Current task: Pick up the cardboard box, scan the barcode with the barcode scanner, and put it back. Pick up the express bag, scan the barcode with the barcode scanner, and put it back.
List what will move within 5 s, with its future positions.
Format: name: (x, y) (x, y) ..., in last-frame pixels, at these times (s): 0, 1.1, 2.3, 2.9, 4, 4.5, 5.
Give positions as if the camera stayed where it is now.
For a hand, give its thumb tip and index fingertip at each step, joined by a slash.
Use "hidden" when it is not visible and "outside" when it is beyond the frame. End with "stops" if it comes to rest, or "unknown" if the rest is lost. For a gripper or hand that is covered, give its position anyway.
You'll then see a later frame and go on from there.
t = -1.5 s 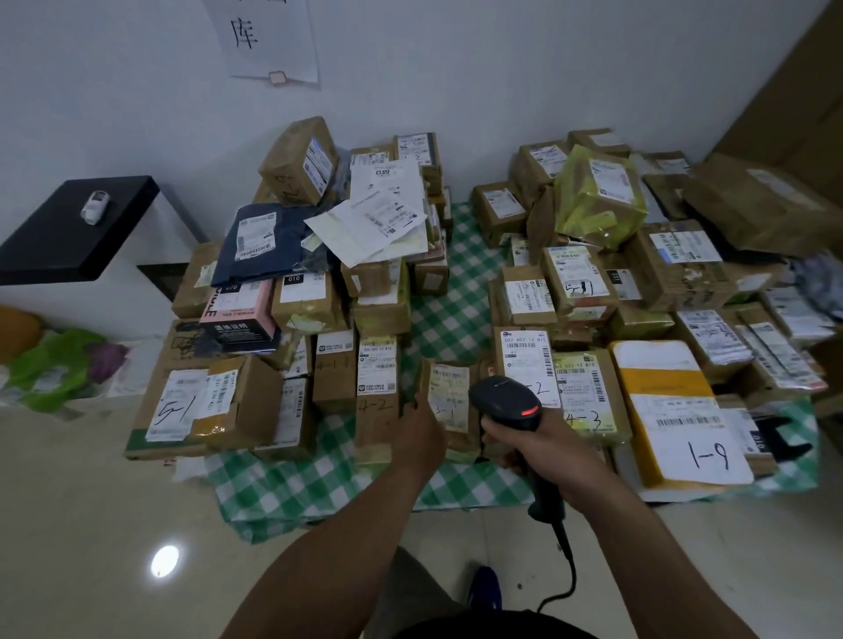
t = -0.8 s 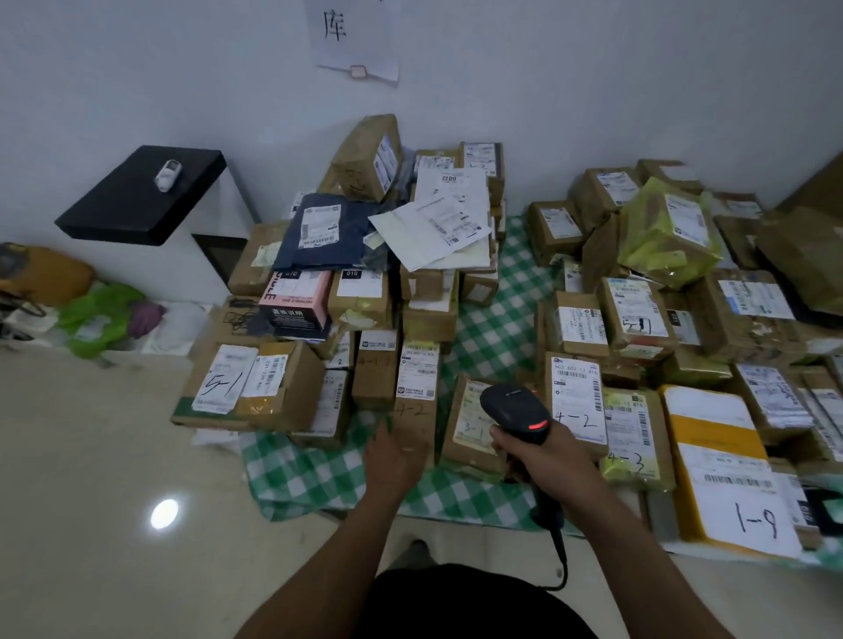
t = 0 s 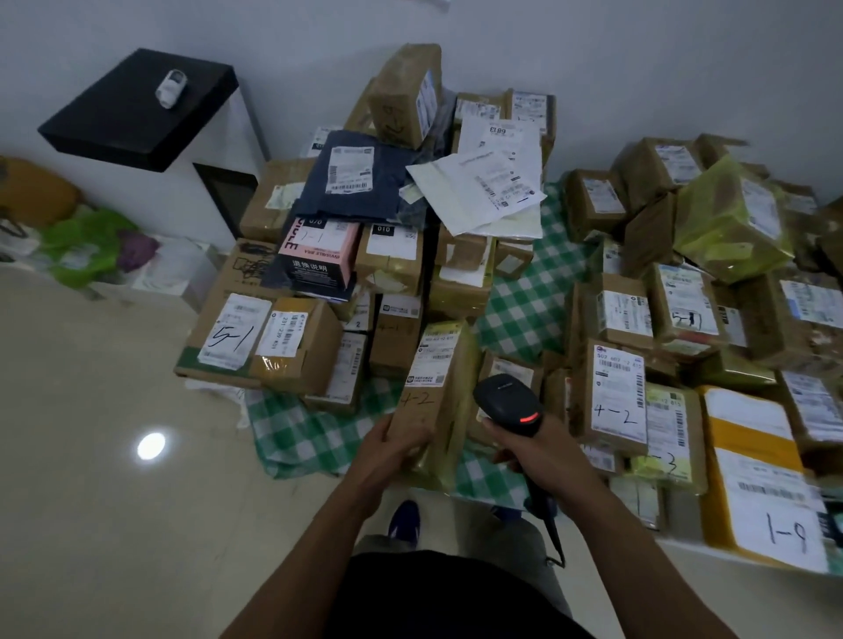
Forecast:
black barcode scanner: (511, 407) (559, 350) (557, 336) (650, 331) (625, 338) stops
long taped cardboard box marked 4-2: (435, 395) (453, 341) (455, 309) (595, 256) (554, 282) stops
left hand: (434, 430)/(416, 413) (474, 415)/(411, 334) (477, 392)/(415, 308) (600, 311)/(582, 256) (578, 300)/(539, 274) (567, 325)/(545, 292) (570, 320)/(552, 301)
right hand: (481, 422)/(488, 411) (527, 362)/(527, 351) (527, 343)/(524, 339) (618, 331)/(620, 330) (598, 339)/(596, 339) (602, 340)/(599, 344) (605, 336)/(602, 342)

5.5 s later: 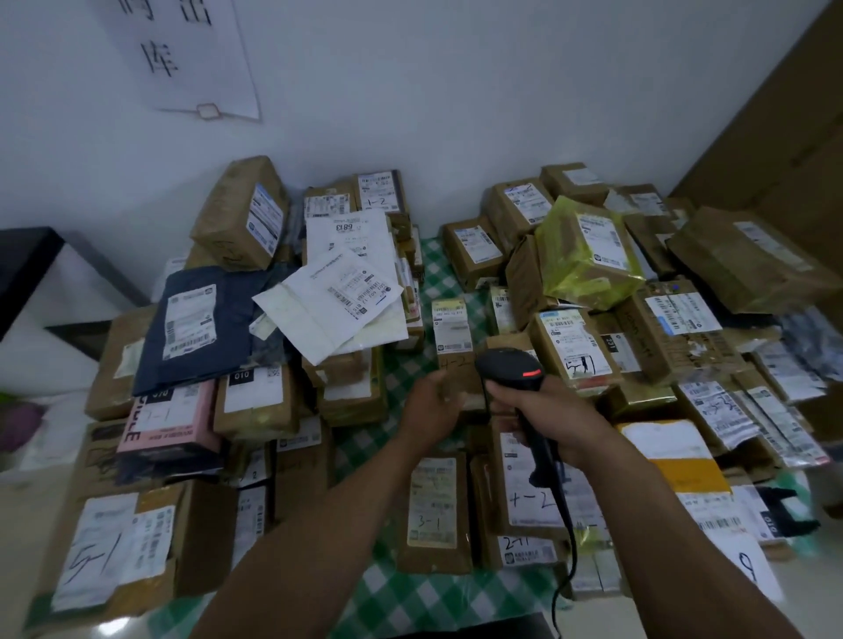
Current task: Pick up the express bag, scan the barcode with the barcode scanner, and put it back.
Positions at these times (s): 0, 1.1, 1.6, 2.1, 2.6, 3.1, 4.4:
black barcode scanner: (514, 374) (430, 337) (471, 335) (492, 361) (503, 360) (635, 368) (446, 340)
small white express bag: (329, 302) (326, 291) (380, 275) (413, 297) (437, 282) (607, 324) (614, 363)
long white express bag marked 6813: (352, 244) (352, 244) (352, 244) (352, 244) (352, 244) (352, 244) (353, 273)
left hand: (470, 395)/(468, 386) (303, 317)/(283, 293) (344, 280)/(337, 223) (376, 285)/(376, 229) (396, 276)/(393, 224) (541, 327)/(538, 296) (338, 309)/(300, 285)
right hand: (486, 386)/(487, 388) (405, 356)/(409, 345) (441, 362)/(448, 323) (462, 389)/(471, 342) (474, 383)/(481, 353) (604, 380)/(606, 389) (419, 358)/(424, 342)

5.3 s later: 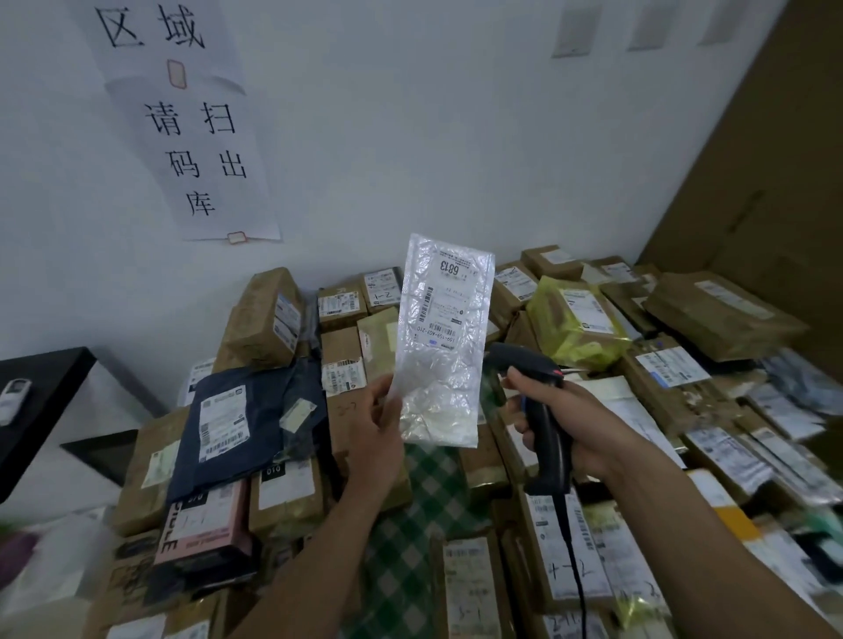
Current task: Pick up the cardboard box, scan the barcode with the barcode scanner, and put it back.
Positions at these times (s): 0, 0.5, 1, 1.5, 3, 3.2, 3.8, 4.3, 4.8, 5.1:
black barcode scanner: (533, 382) (549, 383) (615, 408) (612, 434) (511, 373) (510, 376) (531, 396) (518, 408) (517, 410) (552, 392)
long white express bag marked 6813: (443, 340) (440, 344) (573, 419) (595, 454) (602, 445) stops
small yellow-taped box with 010 label: (381, 343) (381, 343) (381, 343) (381, 343) (441, 342) (469, 354) (450, 362) (438, 359) (440, 362) (446, 333)
left hand: (402, 391)/(398, 374) (401, 392)/(400, 378) (512, 447)/(516, 423) (551, 479)/(585, 483) (429, 356)/(417, 333) (444, 387)/(444, 359) (423, 379)/(420, 351) (405, 368)/(408, 335) (407, 374)/(411, 343) (428, 345)/(416, 324)
right hand: (503, 374)/(498, 389) (520, 374)/(511, 392) (582, 401)/(575, 406) (581, 432)/(576, 438) (485, 380)/(484, 373) (485, 383)/(487, 369) (505, 411)/(507, 390) (494, 429)/(498, 414) (493, 431)/(499, 425) (528, 403)/(528, 395)

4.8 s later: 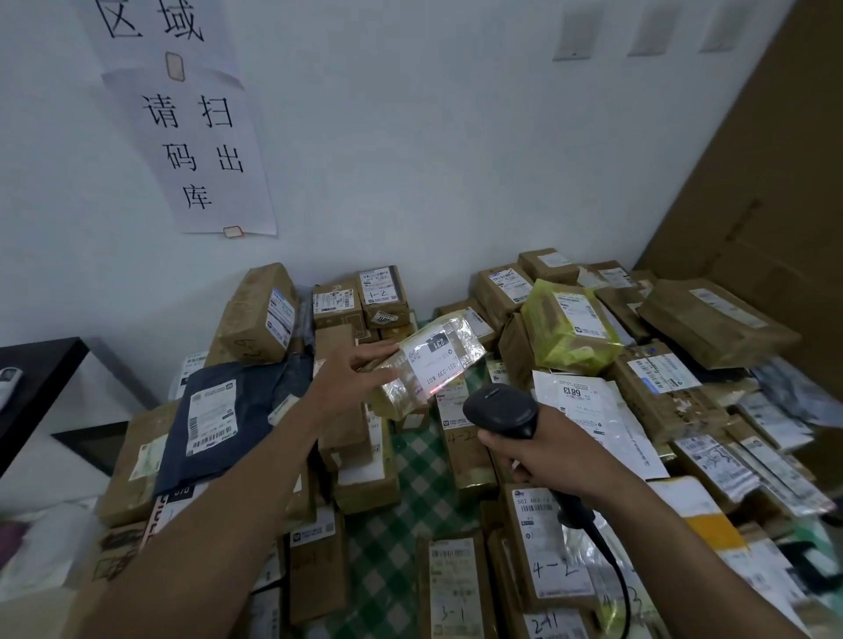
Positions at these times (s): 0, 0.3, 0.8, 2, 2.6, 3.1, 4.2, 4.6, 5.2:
black barcode scanner: (503, 412) (539, 395) (533, 383) (500, 393) (458, 410) (461, 415) (483, 387) (476, 390) (514, 355)
small yellow-taped box with 010 label: (429, 362) (437, 334) (476, 353) (474, 361) stops
long cardboard box marked 2-2: (340, 395) (340, 395) (340, 395) (340, 395) (353, 382) (363, 386) (421, 344) (430, 359) (430, 322)
left hand: (397, 373)/(401, 342) (418, 345)/(407, 323) (470, 363)/(476, 363) (432, 385)/(425, 368) (367, 415)/(316, 404) (389, 426)/(345, 407) (403, 415)/(384, 349) (406, 422)/(397, 355) (425, 363)/(409, 330)
right hand: (479, 433)/(485, 427) (515, 405)/(516, 397) (512, 389)/(513, 385) (480, 403)/(480, 401) (437, 426)/(438, 414) (439, 432)/(442, 427) (458, 409)/(465, 382) (454, 416)/(464, 379) (492, 364)/(494, 364)

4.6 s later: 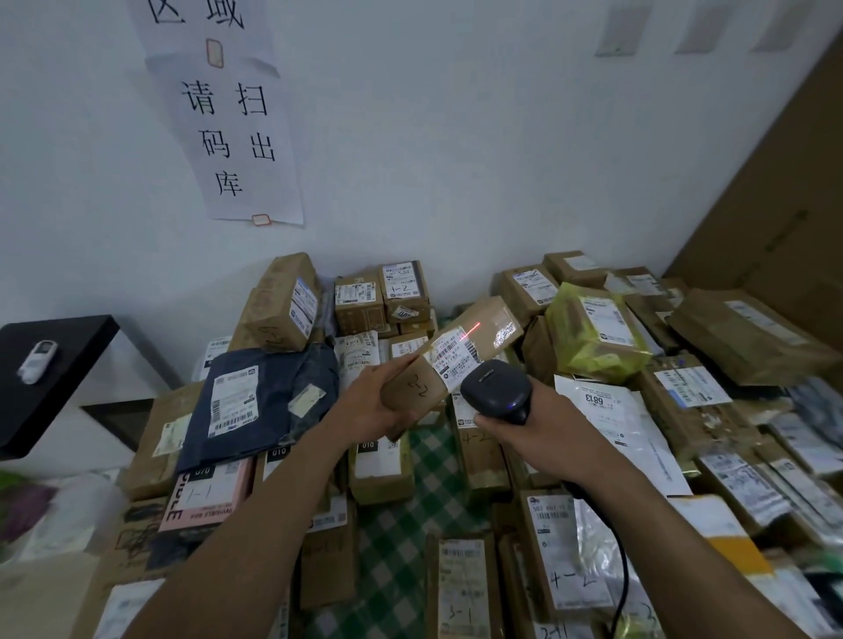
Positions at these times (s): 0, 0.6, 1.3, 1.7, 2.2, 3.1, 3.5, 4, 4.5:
black barcode scanner: (499, 393) (540, 359) (555, 337) (552, 336) (518, 344) (527, 349) (559, 363) (529, 388) (517, 403)
long cardboard box marked 2-2: (452, 357) (452, 321) (501, 298) (500, 303) stops
small cardboard box with blue-striped label: (408, 349) (408, 349) (408, 349) (408, 349) (413, 353) (472, 356) (491, 367) (468, 364) (463, 377)
left hand: (424, 419)/(418, 351) (446, 361)/(431, 327) (509, 300)/(502, 300) (513, 310)/(502, 314) (447, 361)/(421, 342) (498, 385)/(447, 353) (496, 395)/(464, 353) (462, 381)/(454, 334) (455, 391)/(446, 346)
right hand: (476, 417)/(486, 380) (516, 367)/(518, 367) (536, 339)/(536, 351) (534, 339)/(532, 347) (500, 348)/(497, 347) (504, 356)/(506, 340) (520, 382)/(524, 360) (509, 408)/(509, 392) (494, 425)/(500, 405)

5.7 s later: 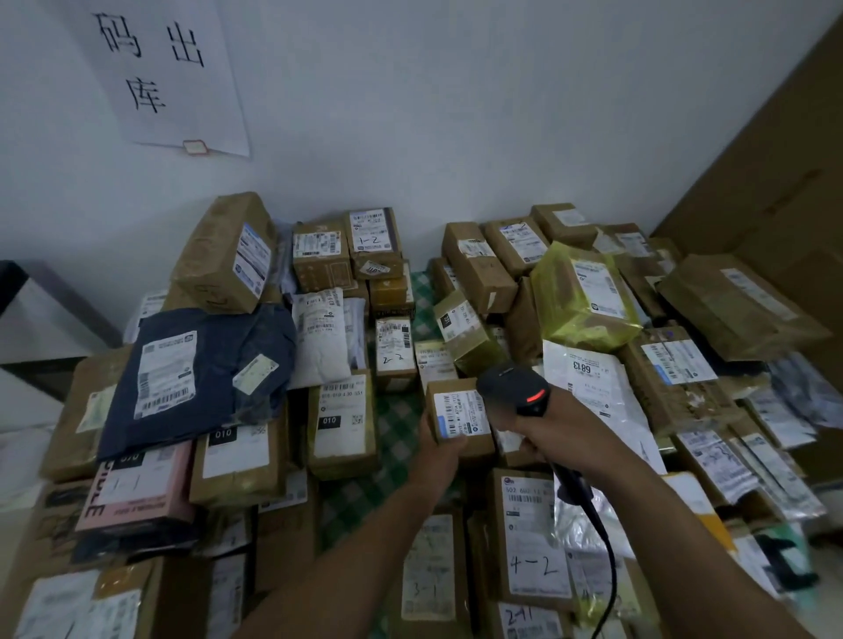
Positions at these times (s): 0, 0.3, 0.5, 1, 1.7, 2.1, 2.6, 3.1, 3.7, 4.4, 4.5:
black barcode scanner: (516, 394) (502, 380) (499, 375) (496, 369) (499, 368) (501, 366) (512, 367) (532, 398) (521, 473) (520, 538) (511, 551)
small cardboard box with white label marked 3: (394, 349) (394, 349) (394, 349) (399, 344) (407, 340) (416, 330) (418, 305) (418, 354) (403, 398) (427, 542) (433, 566)
left hand: (469, 444)/(441, 410) (429, 376)/(411, 360) (416, 349)/(409, 341) (411, 360)/(376, 347) (401, 345)/(403, 335) (434, 346)/(422, 326) (436, 330)/(392, 294) (438, 385)/(392, 333) (429, 435)/(374, 373) (418, 576)/(399, 516) (421, 596)/(411, 545)
right hand: (493, 416)/(502, 406) (475, 395)/(482, 393) (476, 390)/(479, 392) (478, 383)/(479, 380) (479, 379)/(478, 378) (480, 376)/(481, 378) (490, 376)/(490, 376) (499, 408)/(496, 396) (481, 490)/(475, 470) (484, 555)/(482, 531) (479, 570)/(477, 546)

